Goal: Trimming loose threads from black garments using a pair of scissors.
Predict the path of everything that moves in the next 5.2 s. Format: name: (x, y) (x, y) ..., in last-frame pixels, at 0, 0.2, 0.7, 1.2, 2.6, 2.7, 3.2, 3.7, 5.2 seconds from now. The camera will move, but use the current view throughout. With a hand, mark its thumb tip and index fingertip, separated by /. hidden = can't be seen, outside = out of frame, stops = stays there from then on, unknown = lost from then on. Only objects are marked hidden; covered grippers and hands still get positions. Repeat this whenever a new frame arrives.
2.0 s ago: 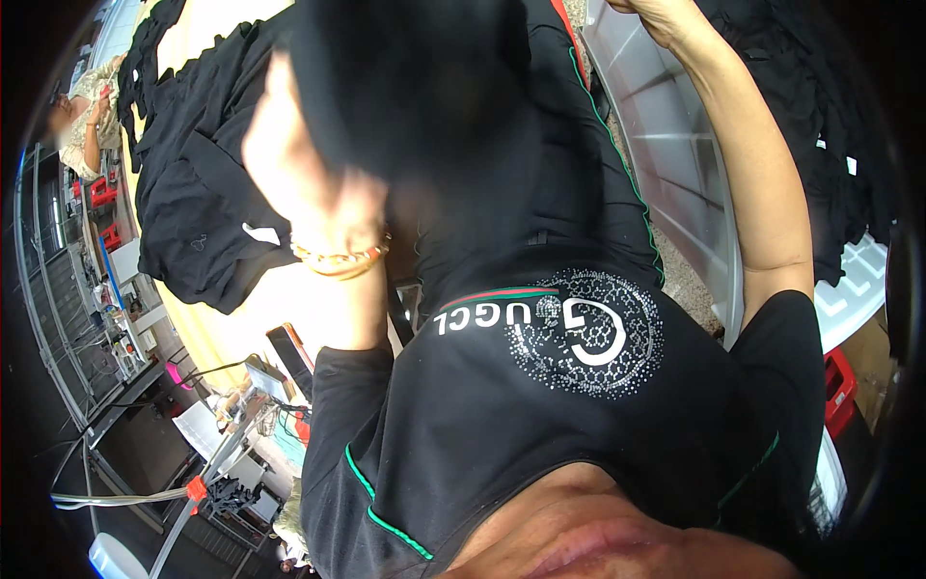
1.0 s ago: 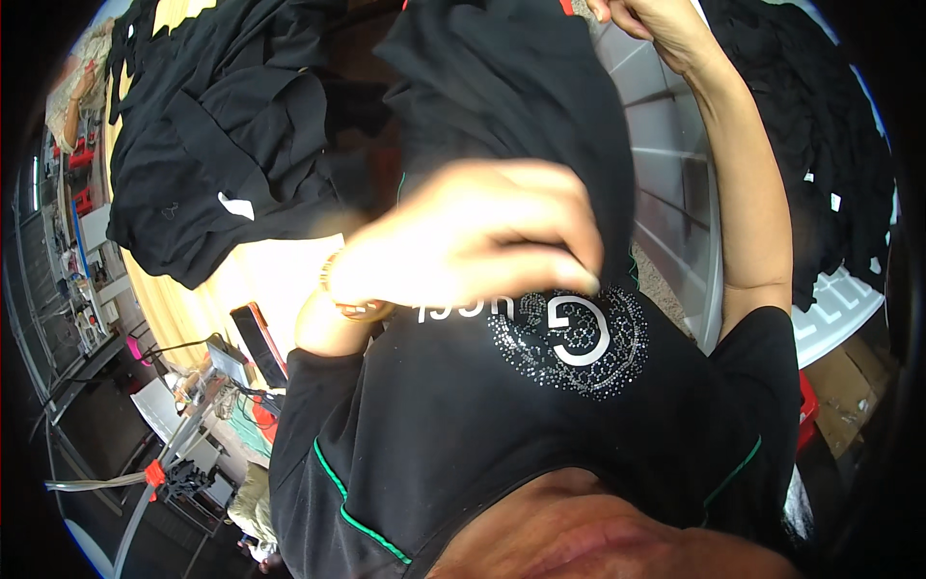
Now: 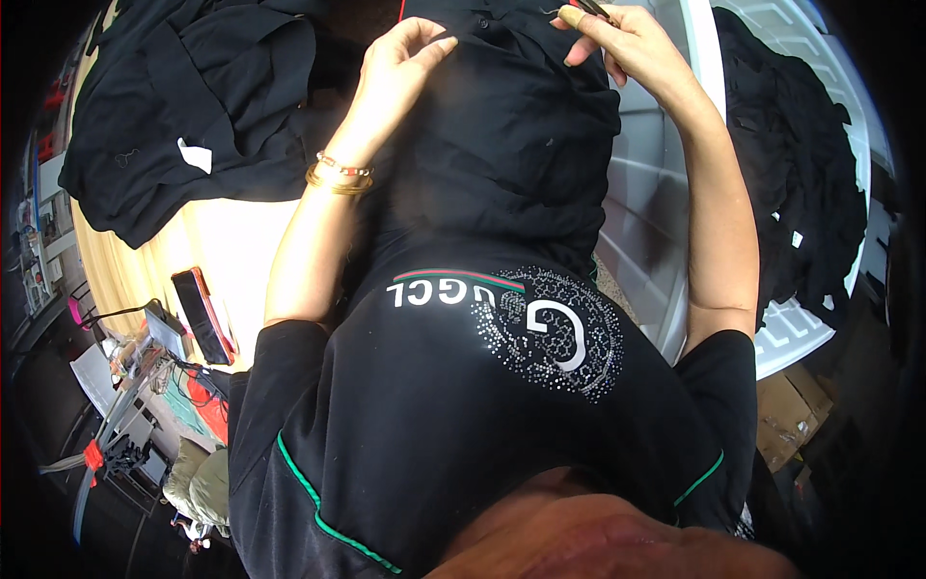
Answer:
black garment: (506, 123) (509, 124) (519, 130) (514, 114) (484, 106) (483, 112) (500, 112) (487, 115) (486, 135)
small thread scissors: (593, 10) (600, 10) (584, 14) (660, 6) (680, 4) (677, 10) outside (593, 12) (571, 20)
left hand: (450, 45)/(443, 41) (456, 43)/(456, 32) (497, 50)/(506, 35) (543, 5)/outside (429, 58)/(434, 53) (466, 58)/(475, 41) (491, 20)/(511, 10) (484, 18)/(508, 5) (473, 28)/(491, 18)
right hand: (567, 14)/(570, 40) (570, 5)/(567, 22) (529, 24)/(545, 49) outside (622, 34)/outside (610, 47)/outside outside (561, 27)/outside (558, 45)/outside

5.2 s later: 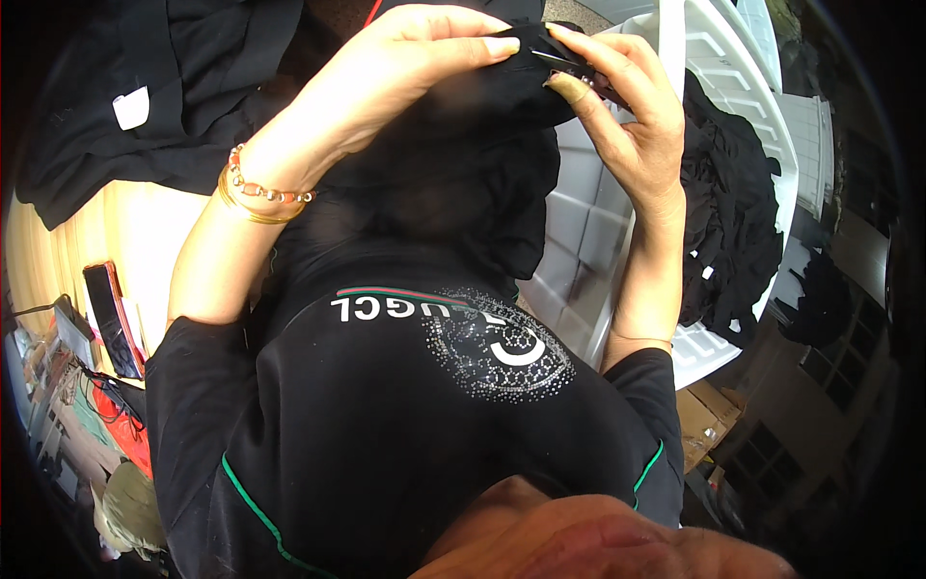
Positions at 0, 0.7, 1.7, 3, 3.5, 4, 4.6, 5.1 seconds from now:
black garment: (463, 159) (461, 165) (461, 150) (466, 154) (467, 136) (288, 76) (347, 94) (342, 97)
small thread scissors: (579, 68) (564, 69) (592, 71) (557, 63) hidden hidden hidden hidden
left hand: (479, 49)/(493, 41) (487, 57)/(502, 47) (468, 50)/(479, 43) (475, 52)/(494, 41) (396, 82)/(399, 49) unknown
right hand: (555, 87)/(558, 35) (555, 91)/(546, 43) (563, 75)/(564, 30) (546, 74)/(550, 34) (638, 38)/(641, 12) (668, 40)/(675, 10) (632, 35)/(639, 8) (620, 37)/(621, 9)

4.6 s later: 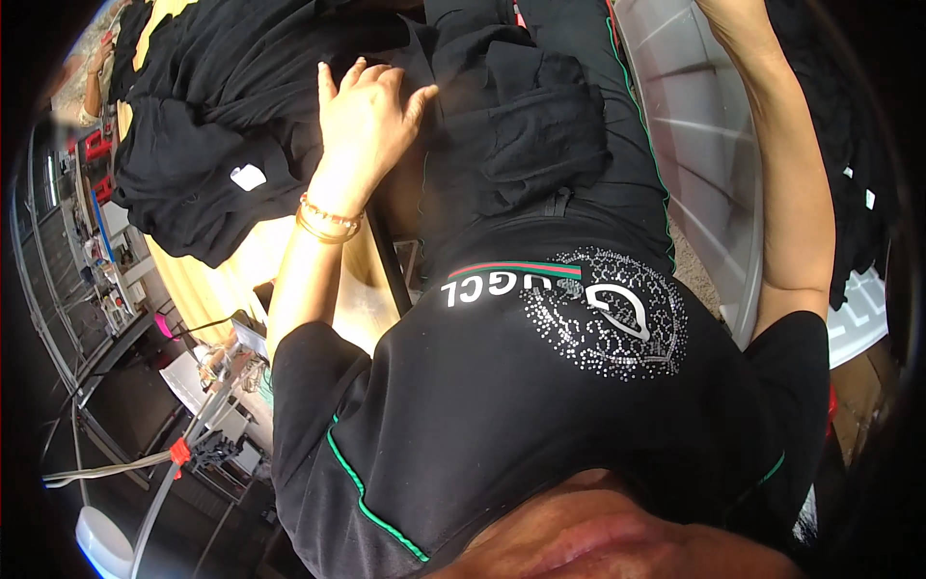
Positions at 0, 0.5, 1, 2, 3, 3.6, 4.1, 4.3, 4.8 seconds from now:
black garment: (427, 94) (428, 97) (456, 88) (462, 114) (507, 107) (507, 114) (543, 88) (529, 109) (527, 126)
left hand: (427, 91)/(396, 70) (395, 61)/(383, 69) (406, 40)/(402, 40) outside outside outside (475, 6)/outside (479, 8)/outside (493, 11)/outside
right hand: outside outside outside (555, 1)/outside (557, 14)/outside (553, 2)/outside outside (577, 5)/outside (574, 18)/outside

